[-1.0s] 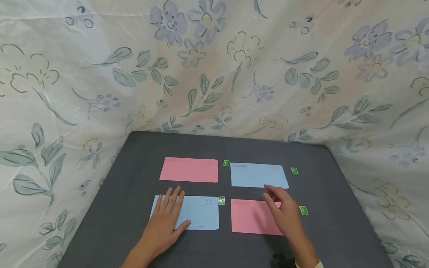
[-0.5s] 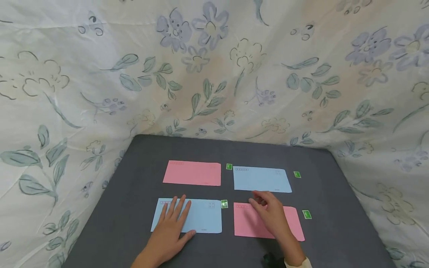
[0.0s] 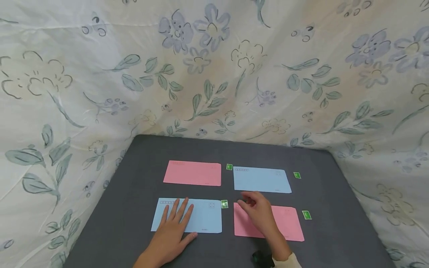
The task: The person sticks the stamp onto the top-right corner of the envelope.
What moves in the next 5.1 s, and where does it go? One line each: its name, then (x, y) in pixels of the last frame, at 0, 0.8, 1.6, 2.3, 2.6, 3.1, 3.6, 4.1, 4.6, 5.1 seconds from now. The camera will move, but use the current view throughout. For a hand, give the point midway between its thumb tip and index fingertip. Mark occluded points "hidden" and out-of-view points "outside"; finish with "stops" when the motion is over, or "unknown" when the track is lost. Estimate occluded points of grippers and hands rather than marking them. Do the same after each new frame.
green postage stamp: (225, 204) (225, 204) (224, 204) (226, 204) (225, 204) (218, 216) (218, 215) (218, 214) stops
right hand: (241, 199) (230, 203) (229, 205) (230, 204) (230, 204) (229, 205) (223, 214) (222, 213) (222, 211) (220, 208)

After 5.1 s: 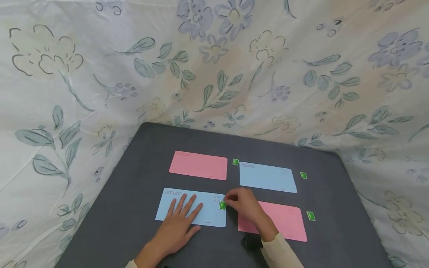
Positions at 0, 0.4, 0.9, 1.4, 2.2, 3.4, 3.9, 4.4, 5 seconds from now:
green postage stamp: (223, 205) (220, 202) (215, 198) (213, 198) stops
right hand: (226, 204) (224, 198) (218, 195) (217, 195) stops

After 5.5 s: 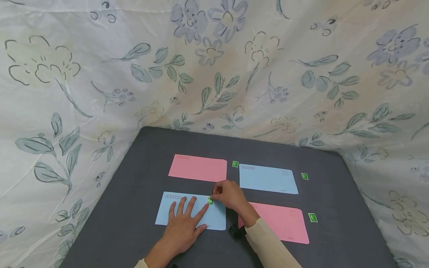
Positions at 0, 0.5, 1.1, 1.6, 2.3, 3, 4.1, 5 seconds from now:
left hand: (209, 217) (209, 218) (210, 217) (211, 218) (241, 228) unknown
right hand: (214, 198) (214, 198) (215, 197) (220, 196) (238, 194) (253, 195) (278, 197) (312, 201)

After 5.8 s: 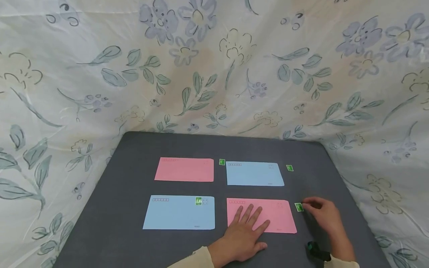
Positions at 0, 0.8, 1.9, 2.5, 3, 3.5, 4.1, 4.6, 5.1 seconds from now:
green postage stamp: (300, 207) (299, 208) (299, 208) (299, 209) (293, 206) (281, 204) (277, 204) stops
right hand: (307, 204) (305, 206) (304, 205) (303, 205) (296, 203) (284, 201) (280, 202) stops

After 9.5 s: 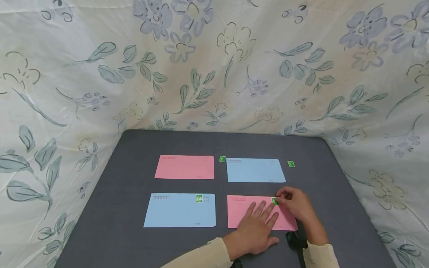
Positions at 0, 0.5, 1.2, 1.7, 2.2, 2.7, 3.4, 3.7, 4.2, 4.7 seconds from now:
right hand: (279, 200) (279, 199) (279, 199) (279, 199) (279, 198) (280, 195) (271, 183) (264, 173) (252, 167) (245, 164)

